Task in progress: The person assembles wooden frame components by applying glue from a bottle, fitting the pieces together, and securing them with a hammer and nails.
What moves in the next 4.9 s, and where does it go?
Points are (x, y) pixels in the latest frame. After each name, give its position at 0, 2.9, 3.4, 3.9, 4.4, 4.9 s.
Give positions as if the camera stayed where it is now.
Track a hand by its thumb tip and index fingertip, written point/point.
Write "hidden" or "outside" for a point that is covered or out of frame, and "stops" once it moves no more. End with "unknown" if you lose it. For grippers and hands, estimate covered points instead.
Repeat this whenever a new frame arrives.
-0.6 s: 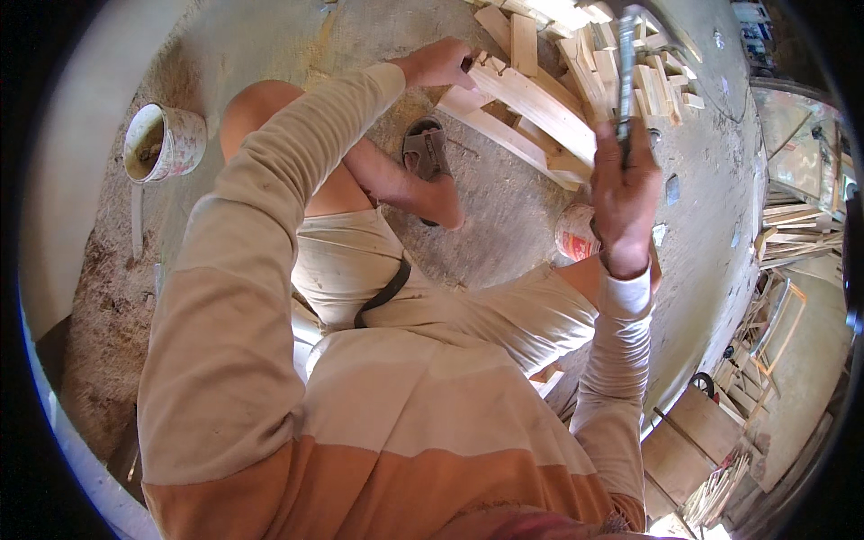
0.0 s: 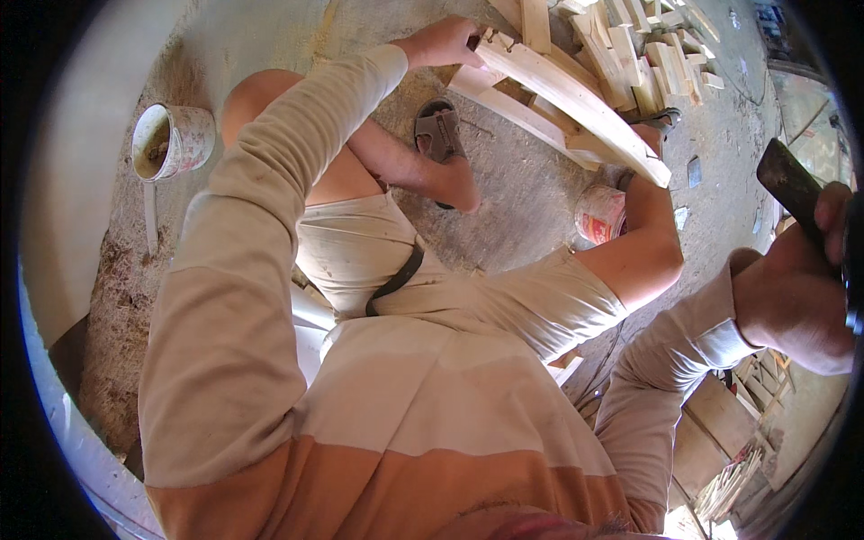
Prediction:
claw hammer with black grip: (826, 216) (760, 83) (601, 67) (566, 112) (601, 79) (674, 173)
wooden frame with curved rail: (560, 108) (558, 107) (557, 102) (565, 114) (567, 116) (478, 71)
left hand: (476, 64)/(482, 45) (476, 64)/(488, 43) (482, 70)/(489, 47) (483, 75)/(493, 55) (488, 77)/(498, 57) (366, 26)/(381, 2)

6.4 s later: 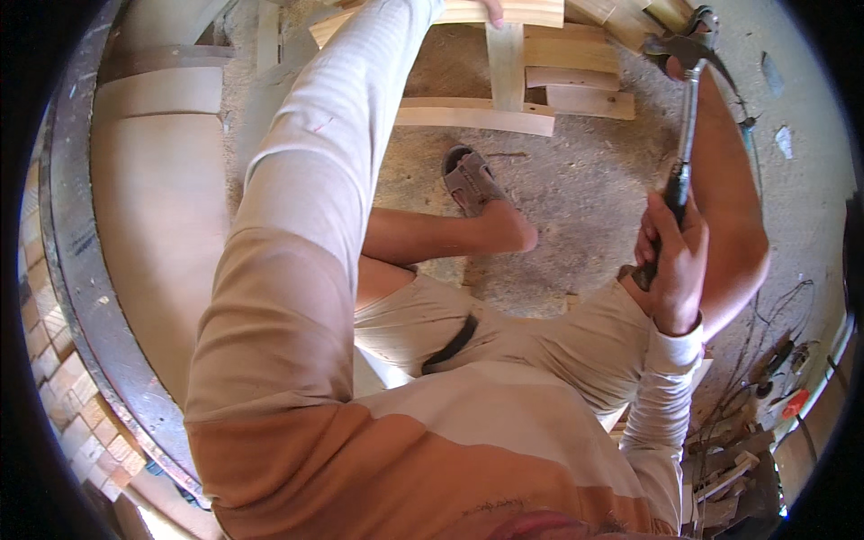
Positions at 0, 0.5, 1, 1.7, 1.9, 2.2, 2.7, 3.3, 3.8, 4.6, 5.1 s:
claw hammer with black grip: (684, 142) (719, 171) (703, 164) (607, 156) (594, 163) (585, 145) (540, 142) (593, 21) (795, 170) (548, 104) (545, 76)
wooden frame with curved rail: (445, 65) (446, 34) (445, 32) (406, 111) (406, 112) (401, 114) (404, 117) (402, 122) (401, 129) stops
left hand: (492, 19)/(486, 1) outside outside (469, 90)/(458, 56) (462, 93)/(457, 50) (466, 89)/(461, 58) (465, 87)/(460, 64) (464, 85)/(460, 65) (463, 92)/(454, 68) (474, 96)/(467, 71) (463, 93)/(452, 73)
right hand: (651, 196)/(656, 210) (683, 196)/(679, 205) (674, 192)/(670, 206) (601, 178)/(597, 190) (589, 177)/(585, 191) (577, 151)/(572, 169) (542, 154)/(549, 172) (553, 143)/(582, 132) (577, 146)/(601, 120) (579, 161)/(591, 146) (572, 147)/(594, 137)

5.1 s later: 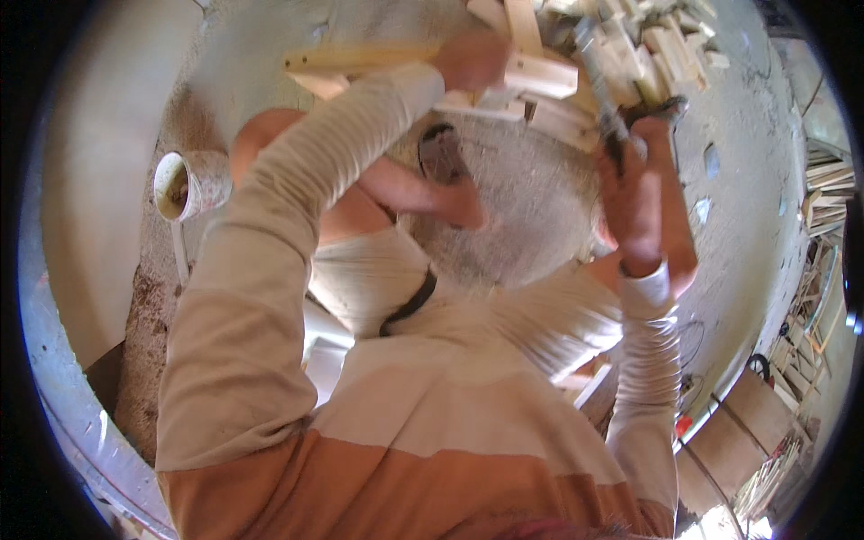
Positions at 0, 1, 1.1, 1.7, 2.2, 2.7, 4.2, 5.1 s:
claw hammer with black grip: (601, 94) (551, 157) (542, 153) (581, 101) (565, 104) (563, 100) (745, 192) (641, 185)
wooden frame with curved rail: (432, 81) (437, 64) (443, 64) (441, 82) (441, 83) (441, 83) (437, 82) (449, 77)
long steel nail: (482, 144) (482, 144) (482, 144) (482, 144) (488, 148) (494, 145) (506, 57) (520, 51)
left hand: (497, 76)/(496, 58) (495, 60)/(496, 39) (492, 61)/(491, 41) (495, 86)/(497, 58) (477, 154)/(477, 150) (485, 150)/(484, 148) (482, 67)/(489, 61) (491, 57)/(505, 52)
right hand: (599, 146)/(612, 146) (579, 179)/(593, 175) (579, 156)/(583, 145) (573, 144)/(583, 144) (561, 144)/(570, 147) (559, 140)/(572, 145) (681, 146)/(675, 132) (604, 215)/(604, 225)

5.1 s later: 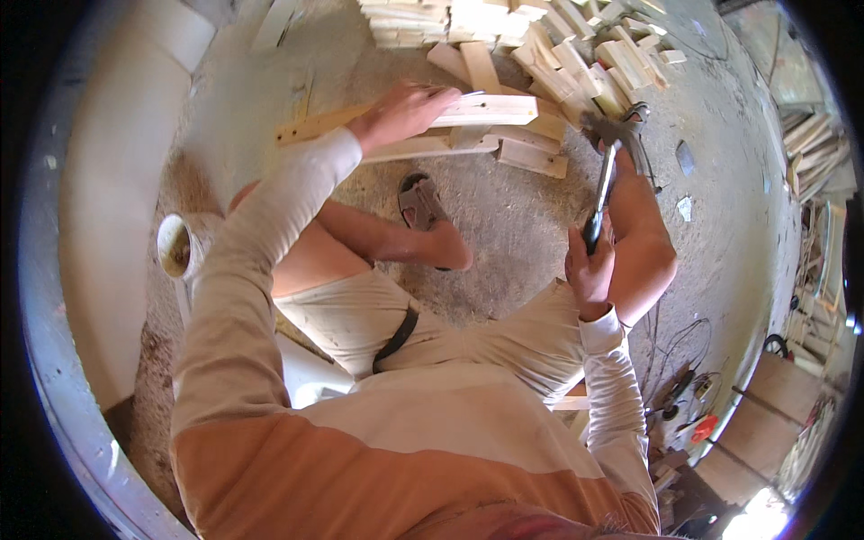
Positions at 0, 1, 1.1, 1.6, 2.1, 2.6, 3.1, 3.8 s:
claw hammer with black grip: (602, 193) (669, 234) (672, 234) (661, 230) (640, 220) (637, 210) (615, 214) hidden
wooden frame with curved rail: (412, 128) (484, 150) (497, 146) (536, 158) (543, 157) (537, 152) stops
long steel nail: (468, 93) hidden hidden hidden (571, 113) (458, 104) (448, 126) (445, 118)
left hand: (445, 104)/(456, 97) (488, 150)/(486, 122) (505, 143)/(506, 117) (553, 158)/(552, 135) (560, 135)/(560, 126) (435, 116)/(436, 117) (433, 126)/(435, 123) (419, 126)/(431, 120)
right hand: (573, 229)/(575, 239) (630, 244)/(624, 251) (631, 244)/(625, 252) (625, 242)/(620, 246) (610, 238)/(607, 239) (603, 238)/(606, 235) (581, 241)/(583, 244) (831, 296)/(804, 238)

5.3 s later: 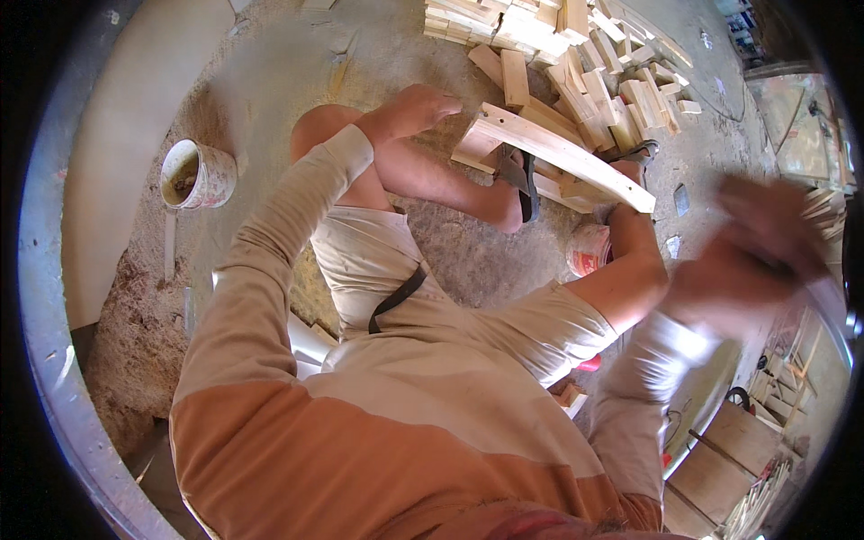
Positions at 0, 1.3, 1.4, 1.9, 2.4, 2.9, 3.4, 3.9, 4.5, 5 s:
claw hammer with black grip: (803, 270) (588, 221) (587, 235) (663, 325) (663, 293) hidden hidden hidden hidden hidden
wooden frame with curved rail: (551, 159) (551, 159) (551, 159) (552, 164) (546, 148) (543, 149) (742, 114) (650, 468) (526, 424) (524, 422)
left hand: (446, 114)/(452, 111) (513, 246)/(515, 243) (521, 254)/(520, 252) (492, 132)/(497, 123) (529, 131)/(535, 97) (546, 153)/(551, 136) (720, 146)/(727, 95) (671, 388)/(683, 388) (522, 112)/(521, 101) (484, 130)/(492, 110)
right hand: (675, 159)/(680, 150) (547, 240)/(549, 236) (548, 251)/(550, 249) (635, 335)/(635, 333) (641, 298)/(640, 305) (492, 329)/(493, 325) (678, 307)/(702, 305) (651, 447)/(674, 461) (482, 414)/(512, 419) (483, 421)/(509, 423)

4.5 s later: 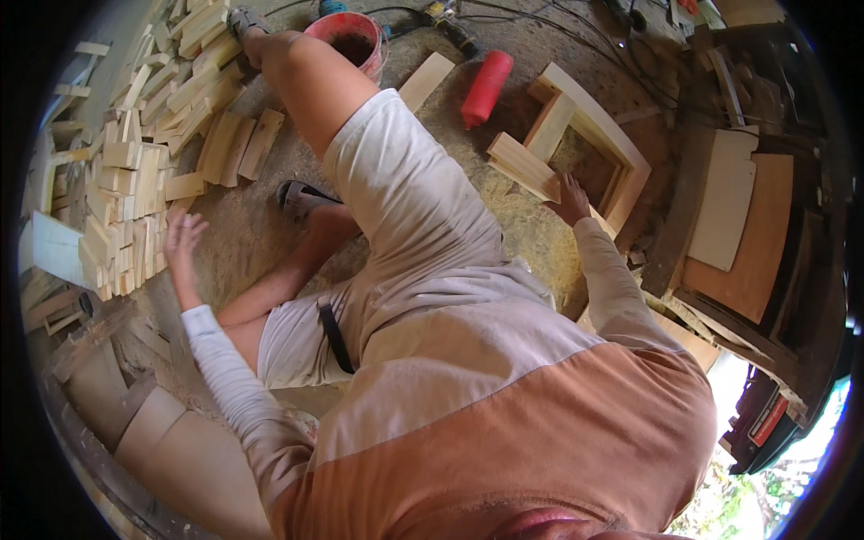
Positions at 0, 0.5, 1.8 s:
left hand: (187, 218)/(185, 209) (216, 236)/(203, 224) (241, 231)/(225, 221)
right hand: (546, 204)/(560, 170) (556, 203)/(566, 172) (566, 206)/(578, 172)

